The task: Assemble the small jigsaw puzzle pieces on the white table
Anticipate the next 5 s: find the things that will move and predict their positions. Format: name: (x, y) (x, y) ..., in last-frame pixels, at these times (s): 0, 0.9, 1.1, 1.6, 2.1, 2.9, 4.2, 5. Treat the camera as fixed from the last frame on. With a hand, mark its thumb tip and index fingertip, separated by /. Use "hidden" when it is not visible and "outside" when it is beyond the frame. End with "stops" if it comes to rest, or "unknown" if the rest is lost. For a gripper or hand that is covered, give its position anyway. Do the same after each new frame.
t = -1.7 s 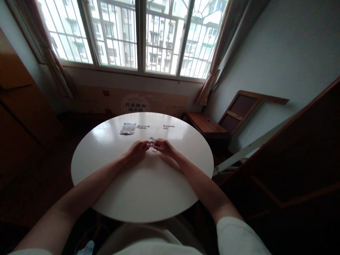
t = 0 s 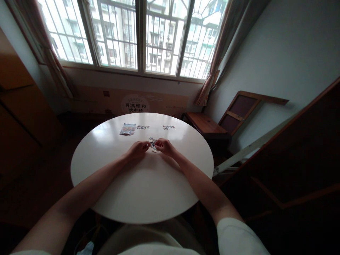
small jigsaw puzzle piece: (154, 145) (155, 144) (155, 144) (156, 143) (171, 139) (171, 138) (170, 130) (170, 130)
right hand: (156, 146)/(155, 147) (156, 146)/(155, 147) (156, 146)/(155, 147) (156, 145)/(156, 146) (172, 140)/(172, 140) (170, 139)/(170, 140) (167, 134)/(169, 132) (166, 132)/(170, 130)

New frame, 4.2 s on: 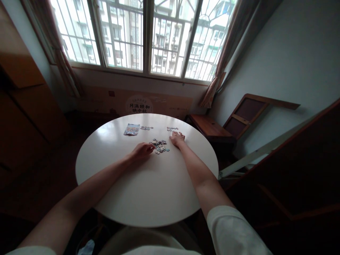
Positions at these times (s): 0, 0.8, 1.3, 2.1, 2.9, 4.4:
right hand: (170, 136)/(172, 134) (170, 134)/(173, 131) (168, 140)/(168, 140) (161, 148)/(162, 148) (157, 142)/(159, 143) (157, 148)/(154, 147)

